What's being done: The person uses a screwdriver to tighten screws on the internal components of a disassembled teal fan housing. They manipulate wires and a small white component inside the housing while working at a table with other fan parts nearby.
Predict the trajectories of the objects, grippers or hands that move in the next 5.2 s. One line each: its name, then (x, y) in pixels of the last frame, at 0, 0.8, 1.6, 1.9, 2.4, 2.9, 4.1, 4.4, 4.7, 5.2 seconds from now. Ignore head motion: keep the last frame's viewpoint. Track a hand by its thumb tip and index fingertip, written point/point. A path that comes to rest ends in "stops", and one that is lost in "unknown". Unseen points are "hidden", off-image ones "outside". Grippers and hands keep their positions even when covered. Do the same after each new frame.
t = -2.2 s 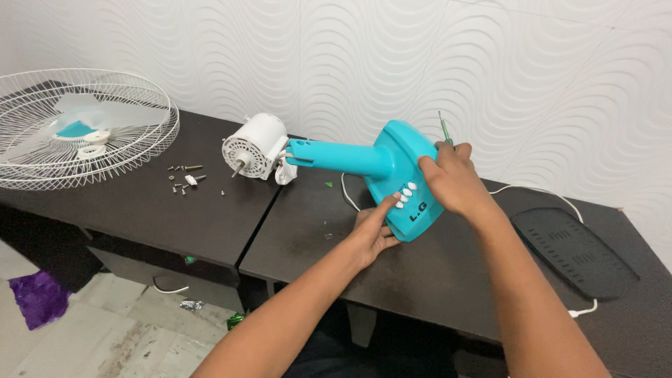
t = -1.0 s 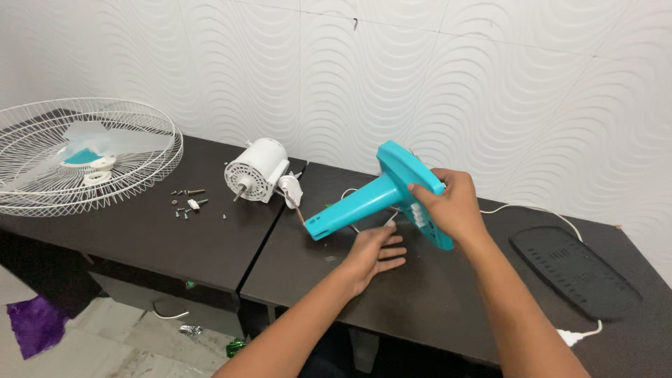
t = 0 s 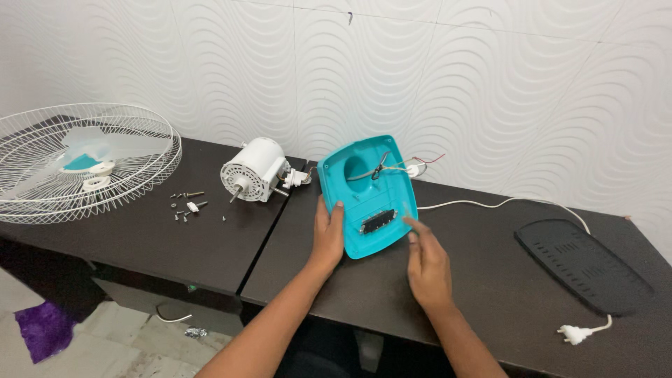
teal fan base housing: (368, 196) (366, 202) (367, 202) (368, 202) (368, 201) (373, 202) (375, 202) (374, 202) (375, 202) (385, 210)
green-handled screwdriver: (407, 219) (413, 233) (414, 236) (413, 237) (420, 239) (383, 251) (377, 250) (377, 250) (379, 248) (471, 216)
left hand: (339, 201)/(337, 189) (330, 202)/(337, 200) (333, 202)/(340, 202) (333, 202)/(342, 203) (333, 201)/(338, 202) (345, 206)/(348, 204) (345, 210)/(346, 209) (344, 209)/(345, 207) (344, 210)/(344, 208) (351, 211)/(350, 201)
right hand: (410, 237)/(407, 221) (420, 238)/(417, 231) (420, 236)/(417, 233) (415, 237)/(416, 234) (423, 233)/(422, 236) (383, 254)/(381, 244) (378, 260)/(378, 248) (376, 252)/(377, 245) (381, 246)/(382, 244) (453, 222)/(455, 210)

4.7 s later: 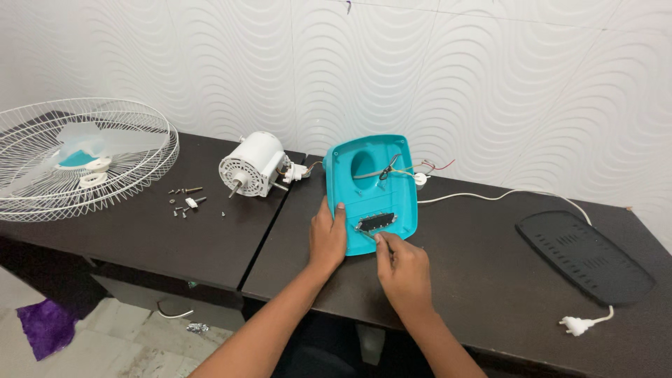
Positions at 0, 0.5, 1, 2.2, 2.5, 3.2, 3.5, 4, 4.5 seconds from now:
teal fan base housing: (372, 194) (381, 202) (383, 206) (389, 199) stops
green-handled screwdriver: (376, 240) (469, 207) (451, 202) (424, 208) (423, 195) (397, 198) (456, 188) (448, 206) (440, 193)
small white cylindrical capacitor: (420, 180) (420, 180) (440, 189) (411, 219) (407, 203) (384, 219) stops
left hand: (340, 203)/(341, 201) (347, 204)/(347, 193) (351, 208)/(354, 196) (362, 222)/(341, 190) (361, 221)/(336, 183) (359, 223)/(340, 186) (361, 223)/(341, 185) (360, 224)/(340, 186) (363, 227)/(367, 198)
right hand: (378, 238)/(379, 236) (451, 213)/(452, 200) (436, 204)/(444, 189) (405, 227)/(416, 214) (403, 214)/(411, 196) (374, 224)/(386, 203) (443, 203)/(447, 194) (429, 218)/(436, 207) (425, 204)/(431, 202)

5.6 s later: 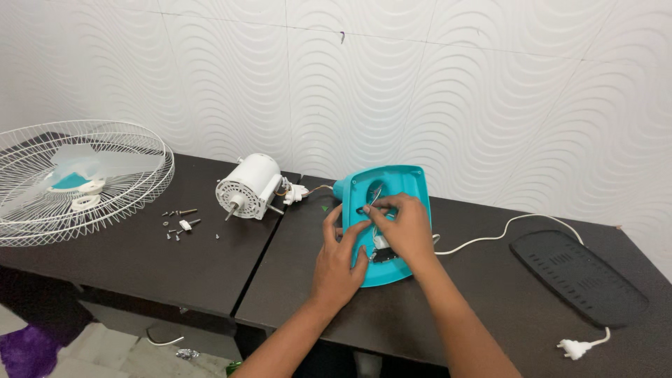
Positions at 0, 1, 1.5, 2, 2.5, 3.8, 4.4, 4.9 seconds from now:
teal fan base housing: (385, 223) (382, 219) (399, 219) (386, 221) (383, 222) (362, 220) stops
green-handled screwdriver: hidden (407, 212) (427, 219) (419, 207) (418, 194) (412, 225) (418, 228) (421, 217)
small white cylindrical capacitor: (381, 242) (387, 232) (411, 233) (391, 233) (387, 233) (361, 209) (367, 227) (362, 225)
left hand: (363, 249)/(366, 221) (360, 244)/(367, 220) (393, 228)/(396, 227) (372, 233)/(376, 227) (368, 235)/(373, 227) (353, 217)/(354, 199) (357, 234)/(360, 217) (354, 233)/(353, 217)
right hand: (366, 210)/(373, 203) (389, 238)/(400, 225) (414, 236)/(419, 226) (408, 218)/(407, 209) (398, 191)/(402, 182) (393, 225)/(404, 217) (399, 221)/(403, 222) (392, 226)/(412, 207)

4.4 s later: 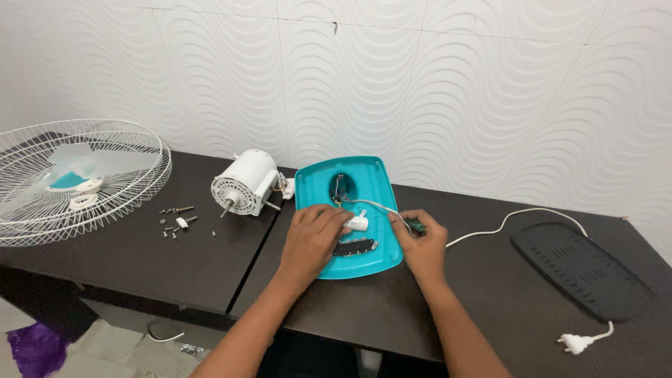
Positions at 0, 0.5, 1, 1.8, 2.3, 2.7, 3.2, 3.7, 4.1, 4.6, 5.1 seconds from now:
green-handled screwdriver: (412, 224) (414, 213) (412, 212) (362, 220) (367, 220) (370, 221) (372, 217) (378, 222) (378, 224) (374, 226) (373, 219)
small metal screw: (213, 233) (213, 233) (213, 233) (213, 233) (238, 231) (261, 230) (295, 227) (367, 220) (361, 229) stops
left hand: (348, 230)/(351, 213) (345, 229)/(344, 213) (345, 228)/(342, 211) (343, 226)/(344, 215) (243, 217)/(235, 217) (218, 230)/(213, 227) (292, 234)/(294, 223) (367, 222)/(365, 205) (358, 227)/(350, 211) stops
right hand: (392, 217)/(396, 218) (384, 221)/(405, 203) (382, 223)/(403, 201) (356, 238)/(357, 227) (361, 237)/(362, 228) (363, 236)/(363, 226) (364, 232)/(365, 222) (368, 230)/(372, 220) (364, 231)/(369, 221) (363, 237)/(365, 225) (366, 231)/(367, 222)

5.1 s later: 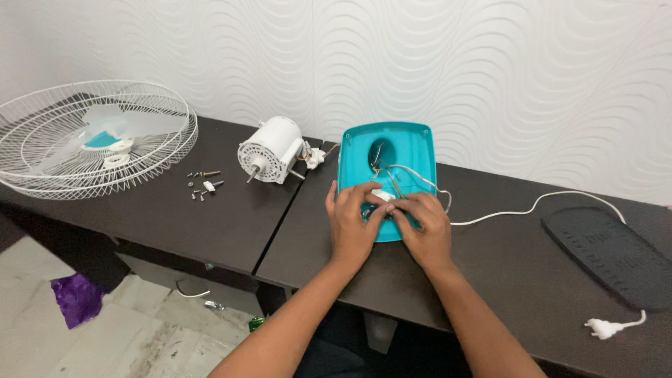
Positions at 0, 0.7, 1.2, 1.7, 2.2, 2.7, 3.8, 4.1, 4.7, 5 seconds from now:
teal fan base housing: (386, 181) (386, 181) (395, 197) (390, 195) (396, 194) (393, 190) (386, 188) stops
green-handled screwdriver: (400, 197) (412, 201) (428, 198) (423, 199) (427, 198) (419, 198) (412, 193) (415, 192) stops
small white cylindrical capacitor: (382, 196) (398, 199) (399, 203) (397, 216) (403, 215) (395, 203) (393, 202) (394, 202) (392, 206) (392, 207)
small metal screw: (388, 205) hidden hidden hidden hidden (407, 193) hidden hidden (403, 197) (403, 197)
left hand: (388, 205)/(379, 187) (387, 193)/(387, 190) (400, 206)/(395, 194) (387, 223)/(396, 209) (385, 211)/(390, 209) (396, 209)/(397, 190) (382, 210)/(390, 198) (382, 210)/(389, 198) (390, 214)/(389, 190) (389, 214)/(390, 196)
right hand: (392, 209)/(394, 201) (399, 203)/(403, 196) (416, 198)/(417, 197) (411, 200)/(415, 197) (416, 199)/(417, 198) (406, 199)/(409, 194) stops

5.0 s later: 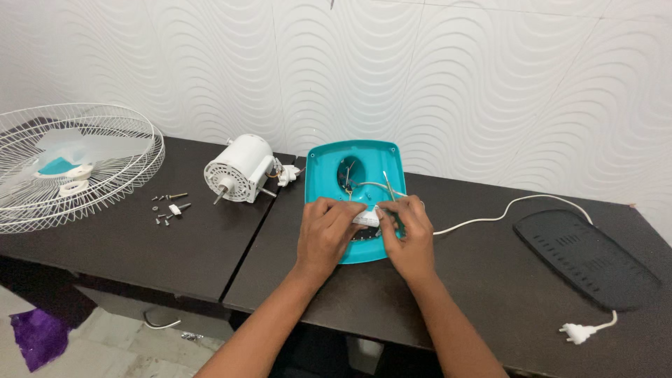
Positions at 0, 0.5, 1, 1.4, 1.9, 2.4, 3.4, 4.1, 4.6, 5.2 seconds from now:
green-handled screwdriver: (393, 200) (393, 206) (393, 206) (395, 205) (398, 206) (400, 205) (394, 189) (393, 190) (393, 184) (390, 184)
left hand: (364, 225)/(363, 207) (360, 223)/(365, 209) (360, 225)/(365, 213) (343, 206)/(339, 196) (333, 199)/(321, 180) (337, 199)/(323, 178) (337, 200)/(321, 179) (337, 201)/(321, 180) (369, 234)/(354, 188) (363, 231)/(358, 207)
right hand: (380, 213)/(381, 205) (380, 212)/(382, 205) (378, 213)/(380, 207) (383, 210)/(382, 206) (384, 211)/(385, 206) (386, 207)/(385, 203) (385, 202)/(388, 199) (384, 203)/(385, 201) (393, 202)/(388, 202) (390, 204)/(387, 200)

